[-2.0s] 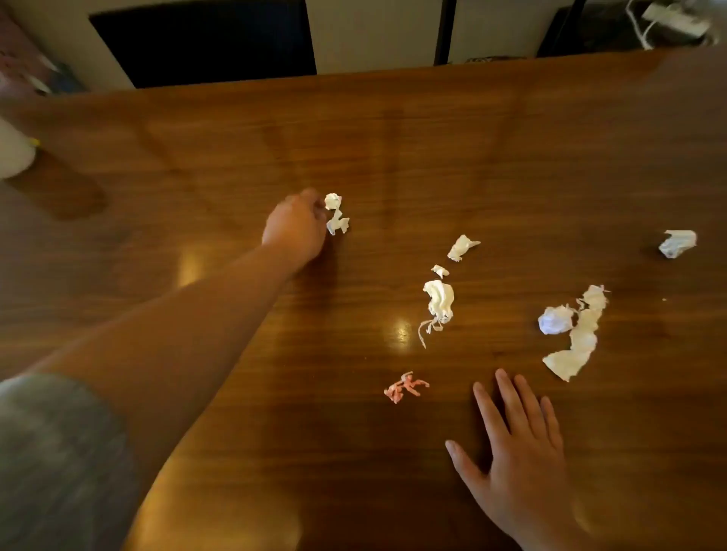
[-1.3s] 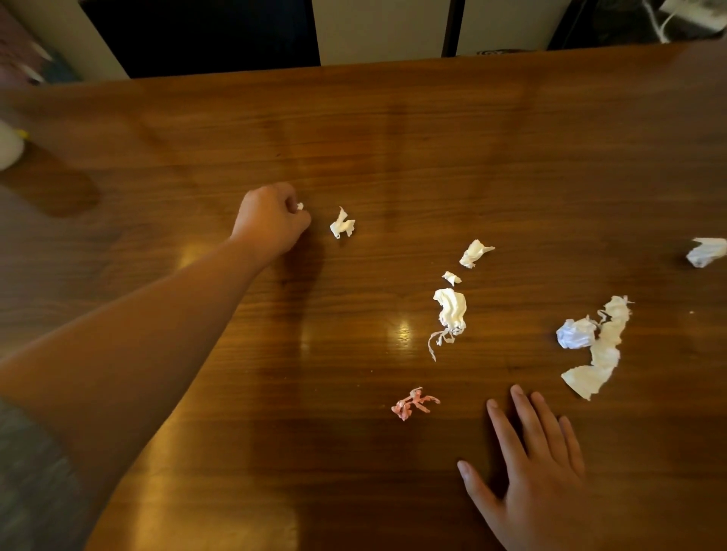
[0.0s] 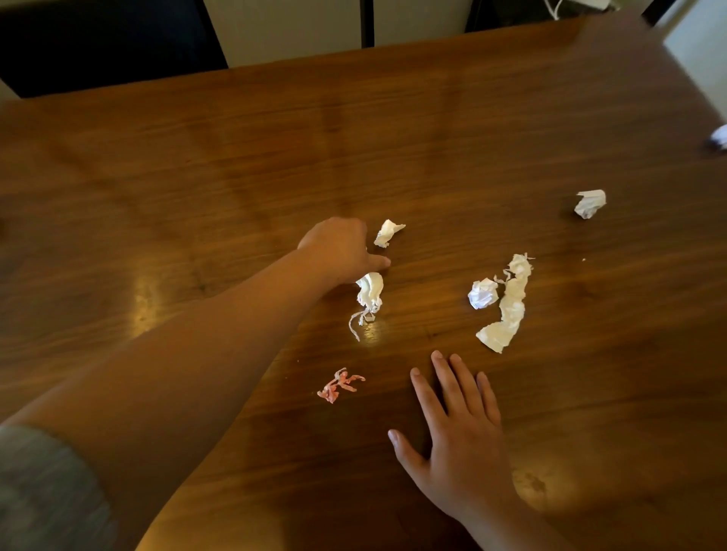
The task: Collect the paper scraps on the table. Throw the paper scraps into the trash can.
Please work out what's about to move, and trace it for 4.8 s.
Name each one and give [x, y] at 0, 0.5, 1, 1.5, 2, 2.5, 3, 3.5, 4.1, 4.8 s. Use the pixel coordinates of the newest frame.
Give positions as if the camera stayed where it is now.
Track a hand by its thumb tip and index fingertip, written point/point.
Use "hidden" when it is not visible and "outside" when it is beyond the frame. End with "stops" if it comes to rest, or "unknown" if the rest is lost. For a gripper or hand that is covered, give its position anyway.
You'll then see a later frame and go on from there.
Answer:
crumpled white paper scrap: hidden hidden [221, 379] [193, 423] [197, 425] outside outside hidden hidden hidden
white paper scrap with stringy tail: [369, 293] [369, 293] [369, 293] [369, 293] [366, 310] [473, 513] outside outside hidden hidden
left hand: [389, 258]/[358, 251] [341, 214]/[335, 239] [229, 326]/[228, 356] [203, 377]/[204, 404] [208, 381]/[208, 407] [240, 498]/[233, 538] outside unknown
right hand: [392, 429]/[412, 372] [394, 427]/[413, 374] [375, 245]/[385, 219] [363, 242]/[374, 228] [352, 309]/[368, 311] [432, 471]/[436, 469] outside outside unknown

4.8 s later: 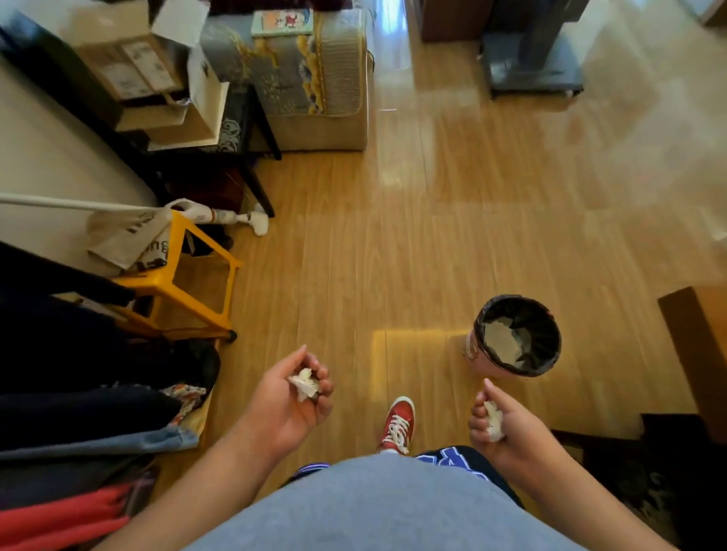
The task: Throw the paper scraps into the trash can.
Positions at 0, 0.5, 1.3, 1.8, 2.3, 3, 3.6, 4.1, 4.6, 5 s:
crumpled white paper scrap: [303, 384] [306, 256] [491, 56] [531, 34] outside outside outside outside outside outside
white paper scrap with stringy tail: [493, 420] [455, 209] [577, 174] [642, 79] [711, 74] outside outside outside outside outside
left hand: [311, 348]/[315, 365] [307, 236]/[313, 240] [501, 49]/[504, 44] [539, 30]/[543, 27] outside outside outside outside outside outside
right hand: [477, 382]/[474, 402] [445, 188]/[443, 197] [579, 159]/[574, 158] [643, 68]/[641, 65] [721, 68]/[715, 61] outside outside outside outside outside

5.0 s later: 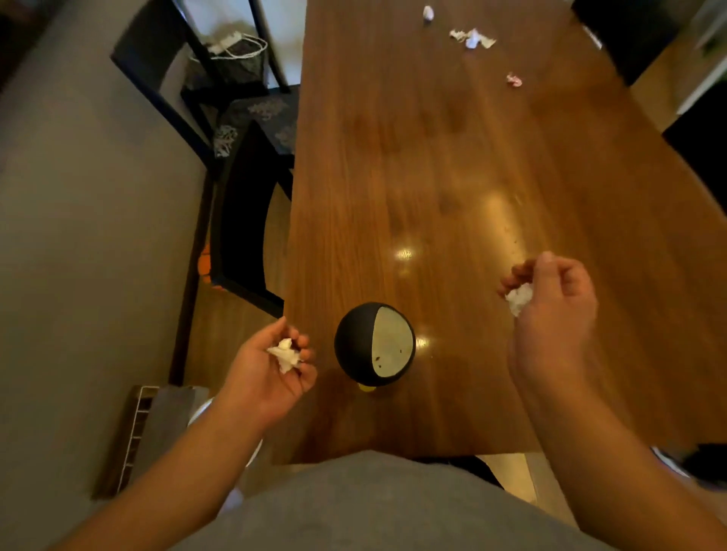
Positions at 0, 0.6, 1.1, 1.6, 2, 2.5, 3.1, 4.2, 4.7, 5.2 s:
left hand: [291, 319]/[295, 335] [310, 313]/[308, 329] [449, 347]/[437, 331] [389, 380]/[389, 356] [344, 514]/[334, 520] [398, 540]/[388, 548] outside outside outside outside
right hand: [545, 253]/[530, 259] [453, 374]/[467, 356] [473, 400]/[482, 367] [474, 406]/[483, 380] [428, 503]/[429, 501] outside outside outside outside outside

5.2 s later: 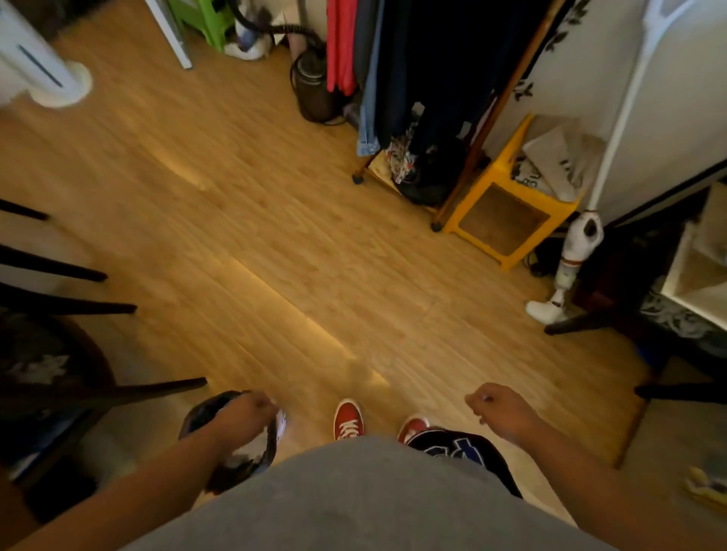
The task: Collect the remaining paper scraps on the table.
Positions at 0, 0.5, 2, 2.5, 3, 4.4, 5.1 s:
left hand: [273, 404]/[272, 414] [338, 259]/[337, 272] [125, 111]/[134, 120] [77, 156]/[85, 161] outside outside outside
right hand: [465, 396]/[476, 414] [496, 257]/[512, 262] [222, 40]/[228, 38] [64, 31]/[70, 28] outside outside outside

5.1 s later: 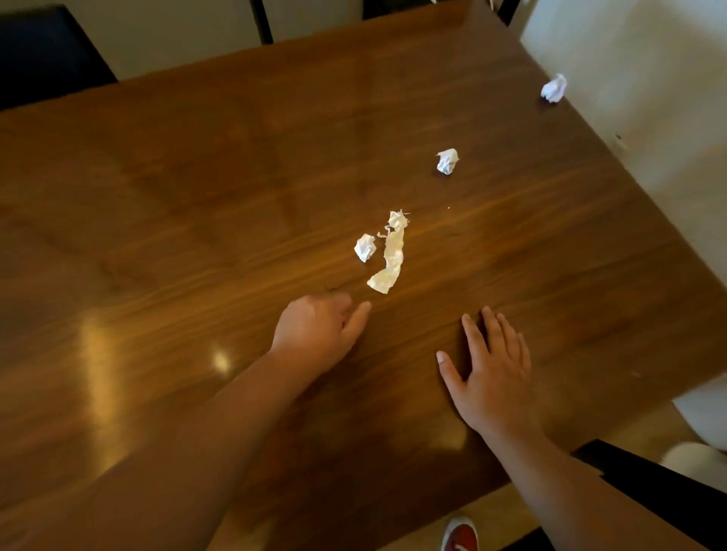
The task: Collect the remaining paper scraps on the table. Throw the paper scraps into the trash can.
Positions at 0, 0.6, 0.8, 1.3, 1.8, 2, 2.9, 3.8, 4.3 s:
long cream paper strip: [392, 255] [392, 264] [387, 267] [361, 239] [212, 380] [180, 415] outside outside hidden
crumpled white paper ball: [365, 247] [365, 247] [365, 247] [365, 247] [365, 247] [340, 249] [482, 490] outside outside
left hand: [362, 301]/[344, 325] [401, 262]/[399, 229] [398, 248]/[394, 237] [348, 232]/[336, 242] [220, 323]/[223, 356] [178, 364]/[194, 402] outside outside unknown
right hand: [442, 350]/[466, 317] [444, 351]/[467, 318] [444, 351]/[468, 318] [445, 350]/[467, 317] [358, 292]/[377, 252] [325, 258]/[345, 226] [458, 487]/[446, 501] outside unknown

